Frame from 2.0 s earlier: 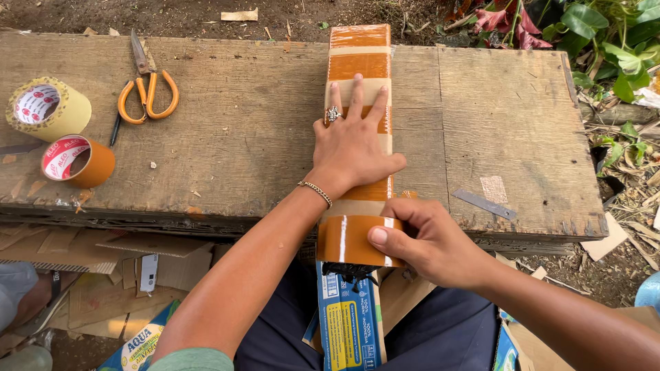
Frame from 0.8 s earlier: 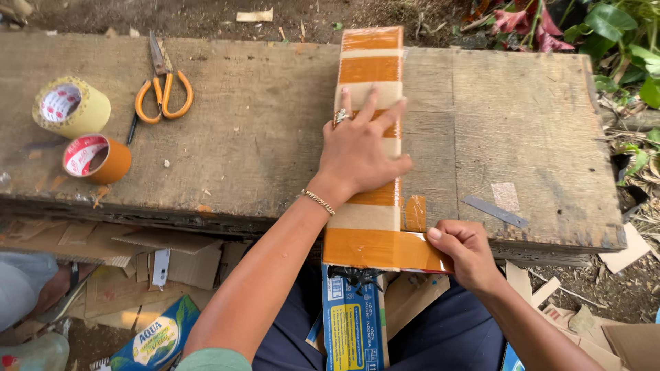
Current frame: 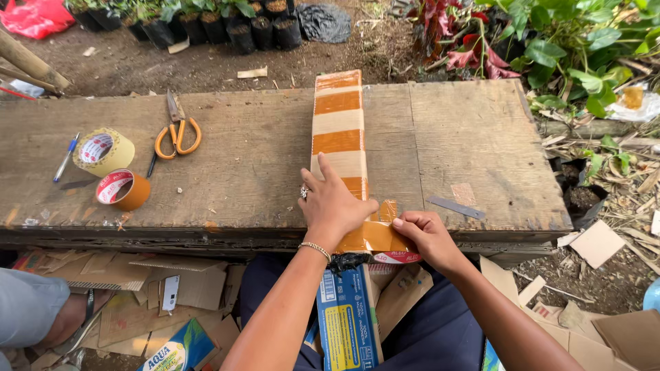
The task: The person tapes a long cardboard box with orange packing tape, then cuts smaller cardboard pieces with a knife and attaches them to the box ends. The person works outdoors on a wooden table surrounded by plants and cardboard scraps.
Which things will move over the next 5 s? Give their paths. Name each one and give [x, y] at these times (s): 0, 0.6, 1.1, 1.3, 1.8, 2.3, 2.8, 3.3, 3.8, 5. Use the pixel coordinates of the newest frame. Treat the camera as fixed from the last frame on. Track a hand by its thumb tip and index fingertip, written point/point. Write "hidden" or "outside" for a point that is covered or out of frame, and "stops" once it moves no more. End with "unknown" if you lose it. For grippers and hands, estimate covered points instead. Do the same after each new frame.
orange packing tape roll: [397, 243] [353, 230] [340, 227] [345, 228] [399, 237] [392, 245] [390, 245] [399, 244] [331, 232] [381, 251]
left hand: [375, 208]/[315, 155] [334, 189]/[318, 151] [375, 166]/[332, 112] [374, 173]/[333, 111] [368, 173]/[337, 113] [366, 172]/[337, 115] [386, 199]/[329, 154] [362, 213]/[315, 161] [322, 200]/[317, 167] [362, 190]/[341, 125]
right hand: [396, 221]/[402, 240] [336, 218]/[348, 222] [344, 212]/[338, 210] [351, 214]/[350, 221] [393, 211]/[417, 235] [393, 221]/[408, 242] [390, 223]/[396, 242] [402, 222]/[388, 222] [339, 217]/[340, 224] [382, 224]/[394, 249]

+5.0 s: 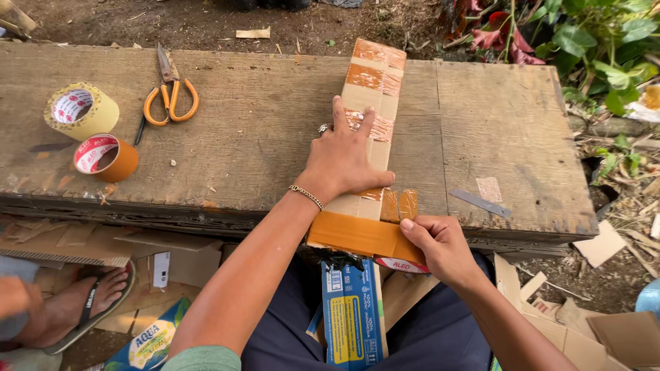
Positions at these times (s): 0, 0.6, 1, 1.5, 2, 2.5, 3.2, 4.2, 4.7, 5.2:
long cardboard box with orange tape stripes: [363, 144] [376, 149] [371, 138] [369, 147] [361, 149] [384, 154] [364, 150] [371, 154] [377, 154] [368, 154]
orange packing tape roll: [404, 250] [406, 254] [377, 234] [381, 232] [407, 252] [412, 249] [364, 236] [407, 249] [411, 250] [376, 250]
left hand: [388, 184]/[367, 110] [391, 181]/[367, 109] [356, 144]/[354, 112] [392, 184]/[358, 103] [383, 182]/[355, 102] [373, 168]/[348, 110] [390, 182]/[335, 109] [392, 180]/[335, 111] [383, 167]/[347, 126] [374, 157]/[340, 101]
right hand: [406, 221]/[418, 248] [406, 231]/[415, 257] [380, 219]/[384, 224] [376, 205]/[377, 226] [407, 222]/[416, 247] [408, 220]/[408, 239] [356, 212]/[365, 234] [398, 228]/[410, 248] [422, 240]/[409, 237] [376, 238]/[380, 242]

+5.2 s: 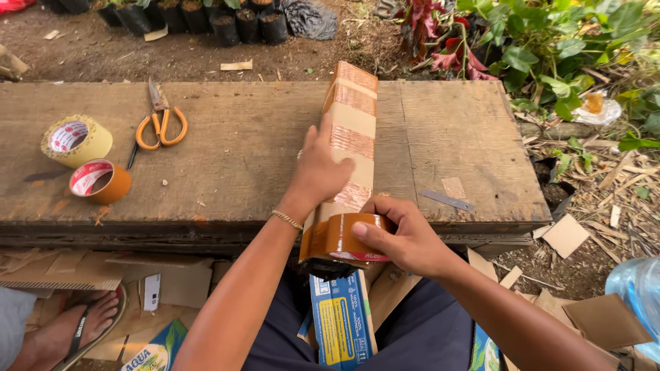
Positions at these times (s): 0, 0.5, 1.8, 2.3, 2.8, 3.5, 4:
long cardboard box with orange tape stripes: [345, 157] [329, 154] [392, 164] [377, 179] stops
orange packing tape roll: [357, 239] [359, 229] [325, 267] [328, 255] [327, 269] stops
thin metal knife blade: [448, 201] [448, 201] [448, 201] [448, 201] [409, 200] [344, 197] [323, 221]
left hand: [354, 164]/[322, 117] [363, 192]/[322, 123] [384, 186]/[398, 145] [324, 243]/[296, 231] [307, 246]/[305, 238] [335, 252]/[329, 230] [337, 247]/[332, 225]
right hand: [356, 228]/[360, 233] [346, 218]/[358, 231] [329, 256]/[325, 258] [350, 248]/[343, 245] [417, 223]/[437, 192] [355, 206]/[345, 189] [354, 224]/[331, 216]

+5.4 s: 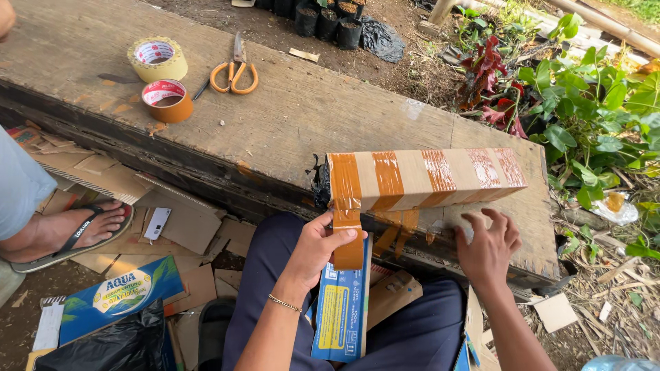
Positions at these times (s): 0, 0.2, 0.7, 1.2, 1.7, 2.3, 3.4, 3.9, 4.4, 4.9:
long cardboard box with orange tape stripes: [423, 179] [423, 179] [435, 179] [447, 186] [432, 176] [424, 184] [367, 156] [391, 155] [384, 151] [387, 184]
orange packing tape roll: [348, 248] [348, 250] [332, 271] [302, 269] [426, 235] [511, 229] stops
left hand: [354, 232]/[359, 218] [354, 233]/[359, 220] [341, 256]/[352, 247] [313, 264]/[310, 244] [419, 260]/[395, 194] [348, 175]/[338, 151] [365, 259]/[365, 192] [361, 254]/[375, 202] [364, 249]/[356, 196] [339, 283]/[334, 277]
right hand: [461, 228]/[465, 217] [427, 201]/[432, 191] [325, 172]/[337, 181] [337, 226]/[345, 198] [423, 266]/[438, 258] [460, 240]/[484, 223] [368, 280]/[409, 230] [370, 257]/[401, 227] [371, 254]/[398, 218] [374, 283]/[390, 269]

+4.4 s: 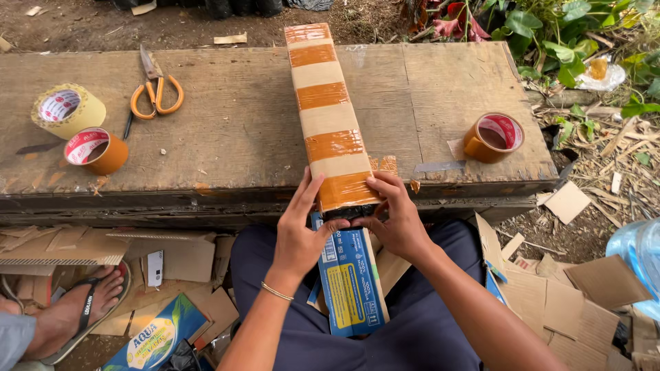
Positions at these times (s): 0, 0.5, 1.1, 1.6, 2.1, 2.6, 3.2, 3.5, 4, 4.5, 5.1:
long cardboard box with orange tape stripes: [327, 118] [343, 153] [343, 153] [343, 153] [343, 153] [343, 153] [343, 153] [343, 153] [340, 156] [296, 161] [275, 154]
blue printed cardboard piece with yellow label: [350, 274] [351, 271] [382, 268] [424, 306] [576, 286] stops
plain brown rectangular cardboard piece: hidden hidden [332, 279] [361, 282] [381, 301] [357, 286] [367, 283] [365, 281] [398, 278] [384, 254] [377, 275]
left hand: [348, 224]/[321, 174] [342, 259]/[336, 254] [331, 266]/[332, 251] [346, 283]/[342, 260] [356, 293]/[359, 278] [355, 296]/[350, 274] [359, 300]/[366, 299] [343, 288]/[334, 279] [390, 209]/[358, 190] [314, 212]/[294, 201] [367, 257]/[358, 255]
right hand: [358, 224]/[371, 181] [375, 246]/[387, 227] [401, 258]/[388, 256] [436, 294]/[450, 269] [425, 309]/[417, 281] [397, 269]/[398, 254] [423, 279]/[421, 271] [420, 280]/[419, 271] [426, 284]/[428, 278] [443, 277]/[437, 270] [421, 232]/[411, 223]

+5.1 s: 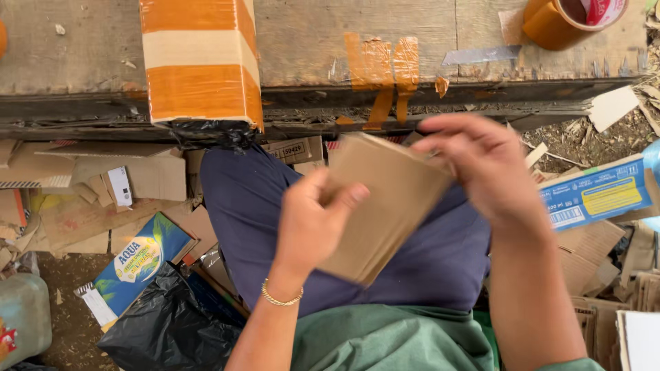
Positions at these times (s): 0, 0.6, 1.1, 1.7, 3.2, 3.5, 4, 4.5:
thin metal knife blade: [482, 55] [482, 55] [470, 69] [456, 40] outside outside outside outside
plain brown rectangular cardboard piece: [379, 208] [374, 185] [358, 156] [374, 80] outside outside outside outside
left hand: [365, 187]/[352, 181] [351, 158]/[354, 148] [332, 128]/[333, 116] [352, 30]/outside outside outside outside outside
right hand: [445, 148]/[428, 133] [430, 140]/[418, 137] [485, 75]/[484, 58] [459, 89]/[470, 53] outside outside outside outside

